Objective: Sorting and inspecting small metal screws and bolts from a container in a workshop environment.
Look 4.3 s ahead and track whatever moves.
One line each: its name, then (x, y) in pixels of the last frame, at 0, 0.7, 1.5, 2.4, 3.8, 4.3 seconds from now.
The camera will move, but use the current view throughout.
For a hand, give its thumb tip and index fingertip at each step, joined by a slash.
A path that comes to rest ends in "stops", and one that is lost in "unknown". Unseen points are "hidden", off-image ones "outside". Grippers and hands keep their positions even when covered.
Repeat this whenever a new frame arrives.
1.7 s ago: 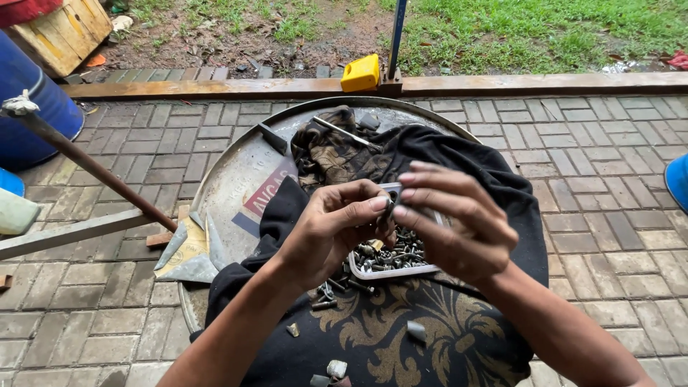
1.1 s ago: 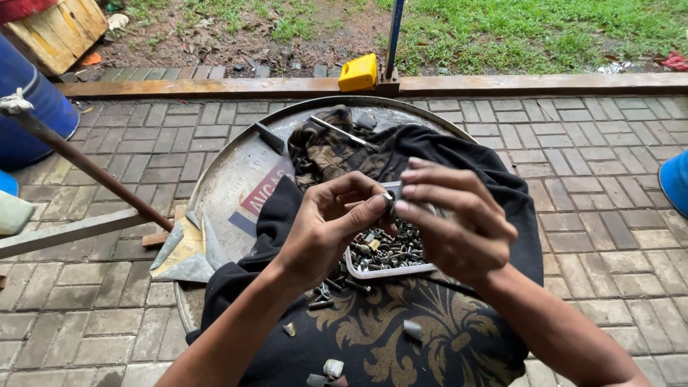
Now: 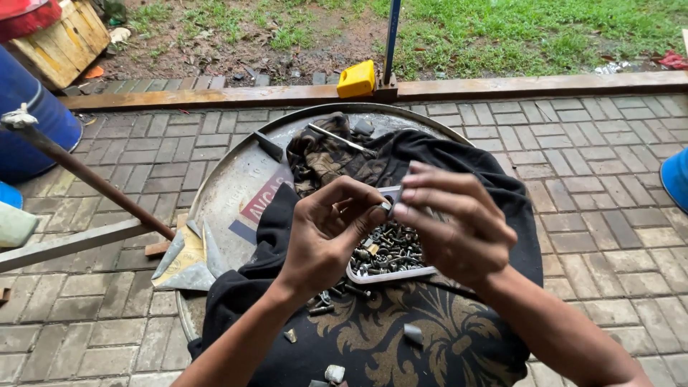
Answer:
small shiny metal piece: (385, 206) (384, 206) (387, 210) (381, 193) (383, 200) (385, 200)
small folded gray sandpaper: (397, 201) (393, 204) (415, 170) (393, 195) (393, 202) (393, 201)
left hand: (385, 216)/(382, 205) (383, 214)/(380, 205) (384, 218)/(382, 206) (372, 203)/(369, 193) (383, 215)/(382, 200) (382, 216)/(383, 197)
right hand: (411, 223)/(396, 213) (399, 224)/(391, 220) (417, 184)/(414, 184) (401, 199)/(404, 195) (391, 224)/(396, 215) (391, 226)/(395, 218)

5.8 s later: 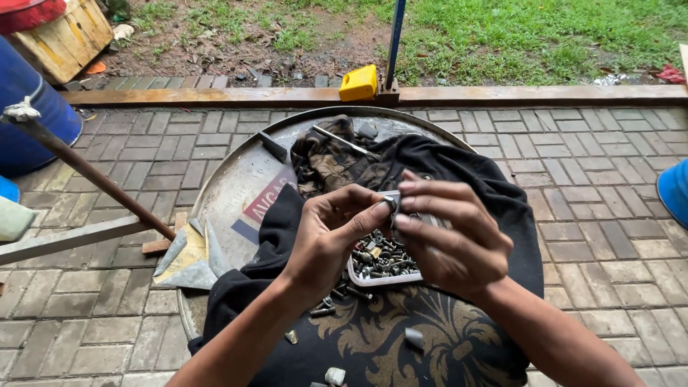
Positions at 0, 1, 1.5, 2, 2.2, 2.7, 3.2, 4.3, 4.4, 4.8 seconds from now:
small shiny metal piece: (389, 202) (392, 202) (393, 205) (392, 205) (392, 204) (395, 209) (395, 207) (380, 202) (377, 198) (397, 223)
small folded gray sandpaper: (397, 206) (398, 209) (400, 208) (400, 206) (400, 210) (405, 202) (403, 206) (419, 187) (416, 186) (410, 199)
left hand: (384, 212)/(388, 209) (390, 216)/(389, 211) (392, 220)/(392, 205) (392, 220)/(390, 207) (392, 219)/(390, 207) (394, 223)/(394, 209) (394, 222)/(394, 207) (374, 212)/(379, 208) (374, 211)/(376, 206) (402, 231)/(393, 227)
right hand: (395, 231)/(398, 221) (397, 235)/(400, 228) (398, 228)/(402, 219) (398, 223)/(403, 219) (399, 232)/(401, 226) (407, 219)/(409, 212) (402, 219)/(403, 216) (428, 207)/(433, 193) (429, 199)/(435, 189) (424, 205)/(442, 192)

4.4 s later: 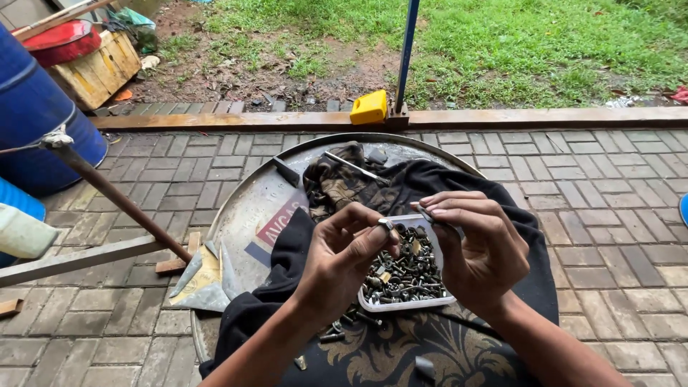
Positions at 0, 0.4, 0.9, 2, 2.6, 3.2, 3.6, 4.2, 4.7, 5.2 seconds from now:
small shiny metal piece: (385, 224) (404, 248) (396, 256) (402, 263) (402, 264) (401, 263) (403, 264) (405, 266) (405, 266) (389, 244)
small folded gray sandpaper: (423, 213) (417, 225) (413, 241) (408, 250) (403, 271) (406, 256) (408, 250) (411, 256) (417, 219) (414, 236)
left hand: (383, 236)/(385, 231) (409, 256)/(400, 253) (397, 263)/(397, 257) (400, 268)/(401, 265) (401, 267)/(400, 268) (401, 267)/(398, 268) (401, 269)/(400, 266) (404, 270)/(403, 271) (405, 270)/(399, 273) (391, 247)/(384, 243)
right hand: (435, 226)/(441, 217) (430, 232)/(448, 220) (423, 268)/(420, 253) (412, 273)/(409, 263) (408, 289)/(406, 283) (411, 281)/(407, 275) (422, 269)/(411, 265) (433, 279)/(410, 271) (425, 238)/(414, 235) (429, 240)/(428, 240)

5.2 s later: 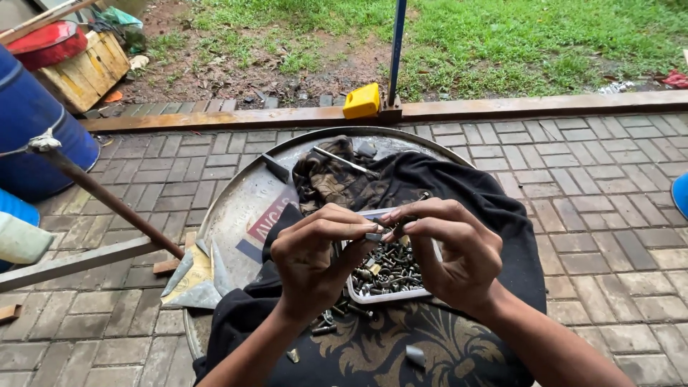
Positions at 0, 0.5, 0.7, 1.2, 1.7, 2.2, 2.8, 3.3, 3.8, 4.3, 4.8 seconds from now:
small shiny metal piece: (373, 236) (391, 236) (390, 236) (383, 228) (378, 230) (382, 230) (386, 233) (385, 234) (388, 237) (389, 239) (384, 249)
left hand: (375, 240)/(368, 235) (391, 247)/(381, 226) (379, 241)/(392, 232) (380, 240)/(379, 230) (377, 241)/(372, 235) (381, 244)/(380, 231) (387, 248)/(385, 230) (385, 247)/(385, 229) (386, 249)/(385, 232) (389, 252)/(381, 246) (386, 263)/(380, 259)
right hand: (412, 230)/(411, 230) (398, 251)/(401, 226) (398, 249)/(399, 229) (405, 238)/(399, 222) (402, 234)/(400, 235) (400, 238)/(401, 236) (412, 247)/(408, 237) (402, 248)/(398, 240) (406, 245)/(399, 240) (407, 249)/(399, 240) (406, 260)/(396, 249)

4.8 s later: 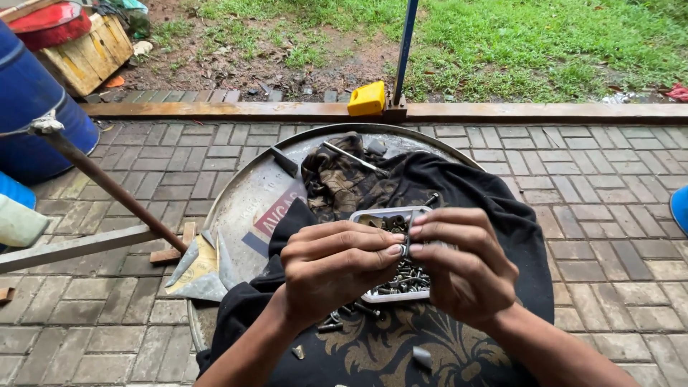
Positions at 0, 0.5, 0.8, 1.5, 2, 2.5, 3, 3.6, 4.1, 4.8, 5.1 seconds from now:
small shiny metal piece: (403, 249) (402, 252) (403, 254) (405, 258) (399, 245) (392, 226) (407, 241) (404, 244) (402, 243) (405, 246) (409, 248)
small folded gray sandpaper: (410, 236) (407, 241) (409, 244) (413, 242) (432, 233) (421, 216) (418, 235) (415, 234) (410, 243) (416, 238) (425, 225)
left hand: (405, 264)/(399, 259) (403, 266)/(396, 262) (406, 265)/(397, 265) (410, 272)/(399, 267) (401, 249)/(390, 245) (397, 236)/(391, 221) (405, 255)/(408, 245) (404, 257)/(407, 241) (401, 252)/(400, 238) (406, 260)/(403, 241) (409, 262)/(406, 245)
right hand: (425, 262)/(414, 250) (421, 265)/(412, 256) (421, 265)/(413, 259) (426, 269)/(417, 263) (451, 243)/(444, 233) (432, 226)/(431, 224) (427, 251)/(428, 240) (423, 252)/(419, 244) (422, 264)/(412, 255) (431, 256)/(419, 248) (438, 243)/(428, 240)

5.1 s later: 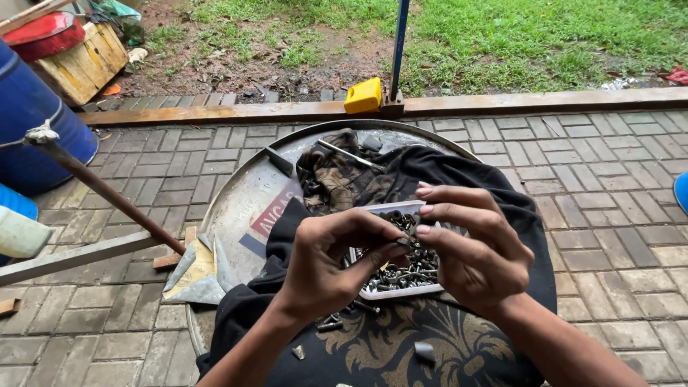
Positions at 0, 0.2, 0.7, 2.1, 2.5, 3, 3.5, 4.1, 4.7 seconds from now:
small shiny metal piece: (403, 242) (403, 239) (399, 246) (404, 257) stops
small folded gray sandpaper: (418, 218) (414, 222) (408, 231) (410, 244) (412, 243) (424, 236) (408, 255) (408, 257) (409, 250)
left hand: (404, 256)/(401, 239) (404, 254)/(402, 237) (400, 257)/(395, 252) (407, 274)/(401, 262) (409, 272)/(401, 265) stops
right hand: (432, 236)/(421, 233) (432, 241)/(418, 235) (429, 243)/(415, 240) (432, 260)/(414, 253) (440, 257)/(416, 252) (450, 251)/(436, 247) (428, 272)/(414, 268) (429, 284)/(412, 269) (433, 266)/(412, 260)

